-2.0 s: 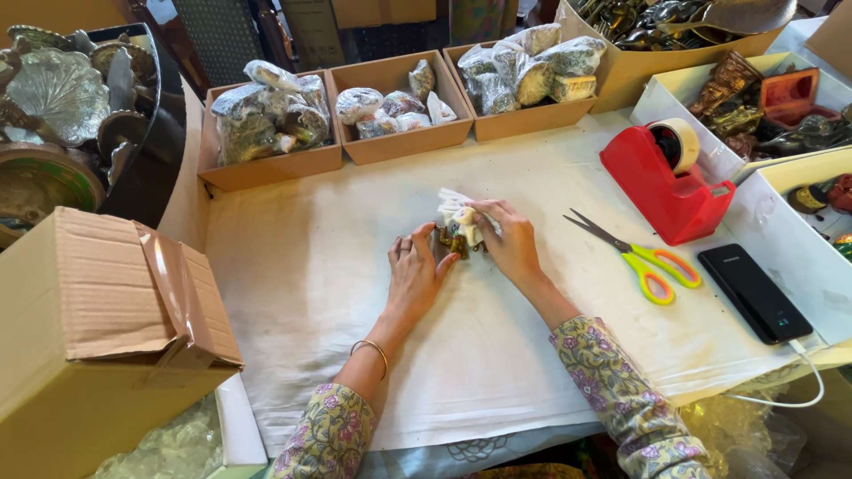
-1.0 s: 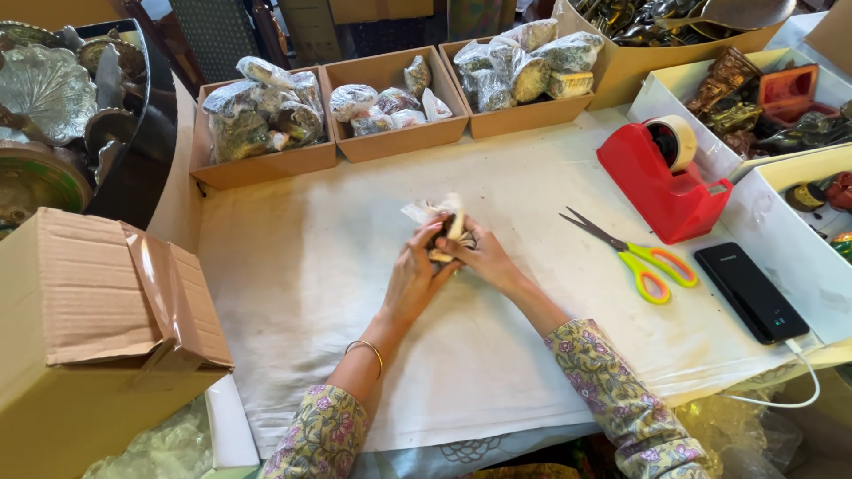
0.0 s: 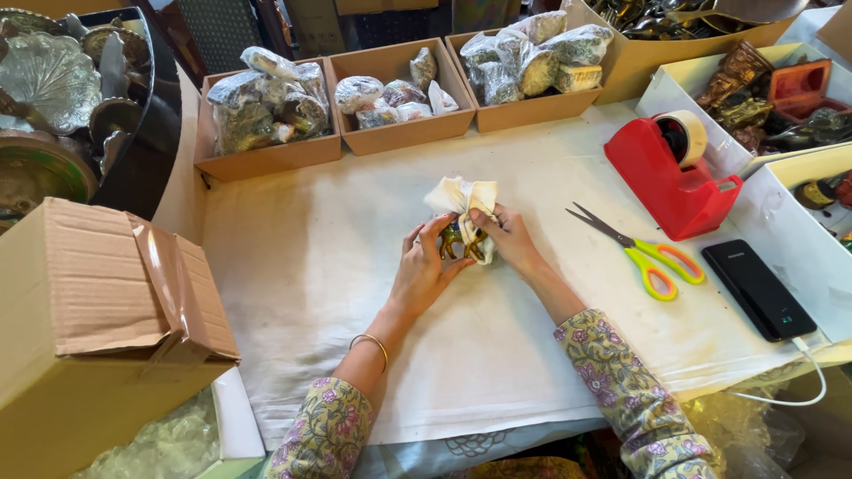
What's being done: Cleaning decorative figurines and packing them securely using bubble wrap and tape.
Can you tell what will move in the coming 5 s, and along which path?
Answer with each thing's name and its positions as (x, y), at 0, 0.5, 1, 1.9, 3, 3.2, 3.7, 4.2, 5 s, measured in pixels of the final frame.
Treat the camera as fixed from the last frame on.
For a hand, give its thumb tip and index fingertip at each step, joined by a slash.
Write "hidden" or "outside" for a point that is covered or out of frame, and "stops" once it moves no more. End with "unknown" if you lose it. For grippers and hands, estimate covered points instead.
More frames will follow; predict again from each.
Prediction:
white cleaning cloth: (465, 204) (483, 222) (470, 211) (473, 214) (475, 228) (475, 227) (476, 227) (481, 235) (473, 228)
left hand: (472, 263)/(444, 219) (465, 259)/(444, 220) (462, 258)/(439, 221) (452, 244)/(433, 219) (456, 245)/(433, 223) (453, 242)/(429, 219) (451, 240)/(426, 217) (457, 245)/(438, 217) (450, 237)/(434, 217)
right hand: (474, 212)/(467, 211) (489, 199)/(493, 208) (459, 229)/(482, 222) (467, 230)/(470, 214) (465, 223)/(479, 222) (467, 227)/(472, 222) (469, 233)/(467, 217) (469, 227)/(463, 227) (467, 220)/(470, 216)

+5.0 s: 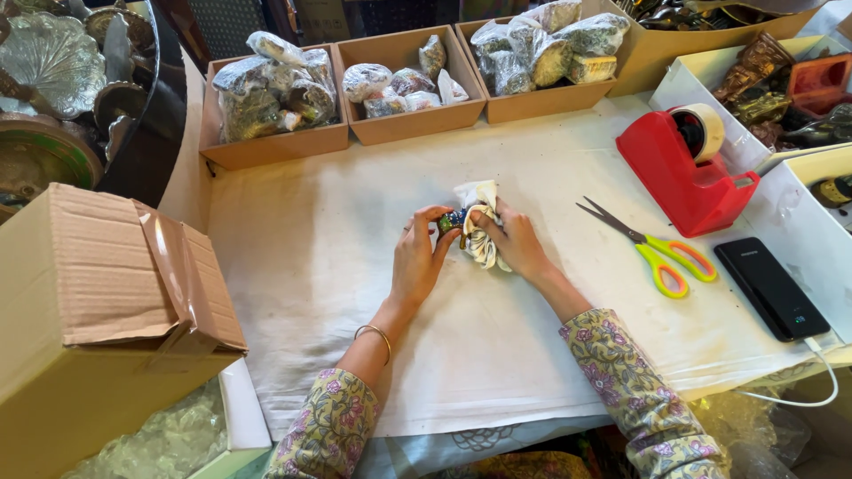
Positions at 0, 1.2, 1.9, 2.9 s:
small painted brass animal figurine: (453, 222) (438, 207) (486, 204) (488, 208)
left hand: (456, 230)/(440, 209) (438, 217)/(408, 203) (460, 220)/(465, 208) (326, 369)/(349, 359)
right hand: (473, 212)/(476, 208) (486, 203)/(475, 201) (498, 199)/(499, 187) (502, 202)/(504, 191)

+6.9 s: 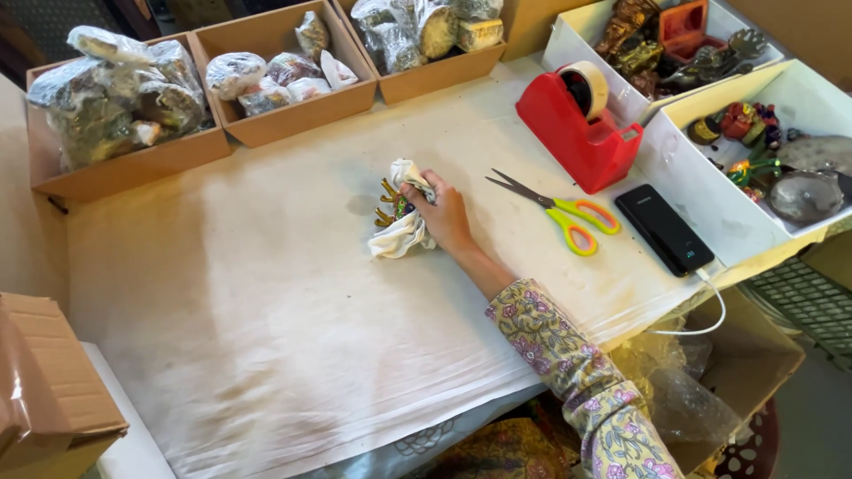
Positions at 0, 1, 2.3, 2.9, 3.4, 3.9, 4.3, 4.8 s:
small painted brass animal figurine: (397, 205) (392, 193) (371, 223) (374, 240) (376, 222) (377, 218) (381, 225) (369, 221)
white cleaning cloth: (406, 221) (405, 213) (408, 188) (362, 220) (382, 188) (396, 169) (382, 182) (378, 171)
left hand: outside/(290, 446) (373, 218)/(370, 206) (383, 239)/(364, 214) (393, 243)/(337, 193) (391, 246)/(337, 196) (390, 252)/(361, 202) (394, 257)/(369, 204) (393, 248)/(354, 204)
right hand: (403, 186)/(411, 188) (410, 173)/(398, 170) (409, 196)/(411, 181) (393, 223)/(368, 205) (411, 201)/(388, 184) (405, 191)/(397, 182) (403, 192)/(398, 177) (384, 197)/(378, 184)

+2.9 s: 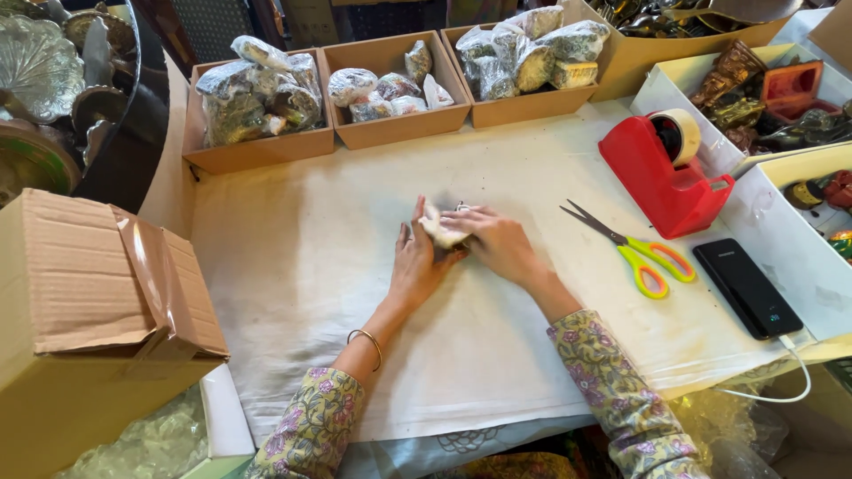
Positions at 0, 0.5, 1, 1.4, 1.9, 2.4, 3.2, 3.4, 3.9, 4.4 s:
small painted brass animal figurine: (450, 246) (455, 230) (457, 226) (460, 232) (451, 226) (442, 210) (421, 213) (433, 223) (456, 226) (445, 226)
white cleaning cloth: (443, 225) (466, 199) (480, 186) (464, 196) (464, 185) (466, 188) (480, 191) (451, 196) (476, 194) (459, 207)
left hand: (466, 252)/(425, 198) (464, 254)/(424, 201) (462, 259)/(446, 208) (466, 264)/(454, 211) (468, 255)/(441, 208) (456, 239)/(425, 205) (436, 225)/(409, 202) (452, 237)/(428, 205) (449, 234)/(438, 201) (451, 234)/(442, 209)
right hand: (471, 232)/(451, 212) (490, 216)/(473, 197) (484, 207)/(478, 198) (482, 208)/(479, 194) (466, 208)/(462, 196) (482, 195)/(466, 187) (491, 192)/(474, 184) (451, 222)/(453, 200) (489, 195)/(481, 190) (467, 223)/(461, 208)

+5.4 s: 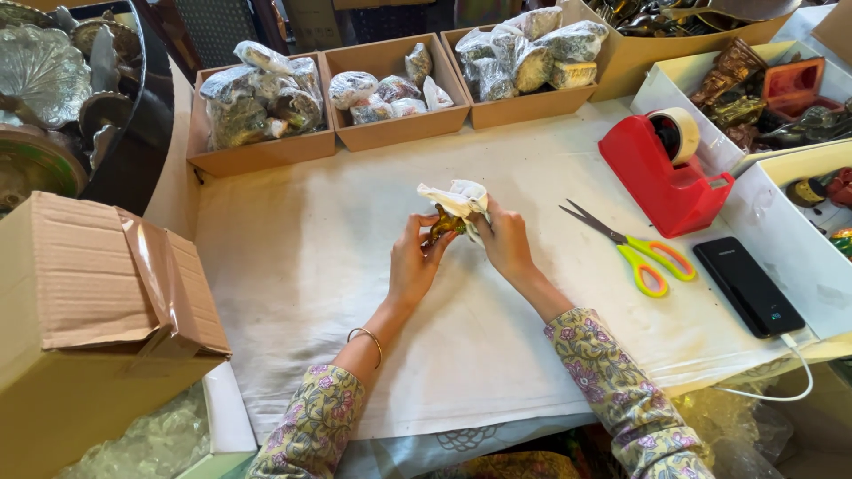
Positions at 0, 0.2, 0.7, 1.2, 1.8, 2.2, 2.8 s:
white cleaning cloth: (458, 202) (480, 195) (460, 200) (463, 204) (460, 206) (460, 204) (474, 196)
right hand: (473, 211)/(474, 196) (488, 197)/(480, 192) (472, 219)/(472, 198) (474, 219)/(475, 199) (473, 221)/(475, 202) (472, 221)/(476, 203) (487, 208)/(483, 204)

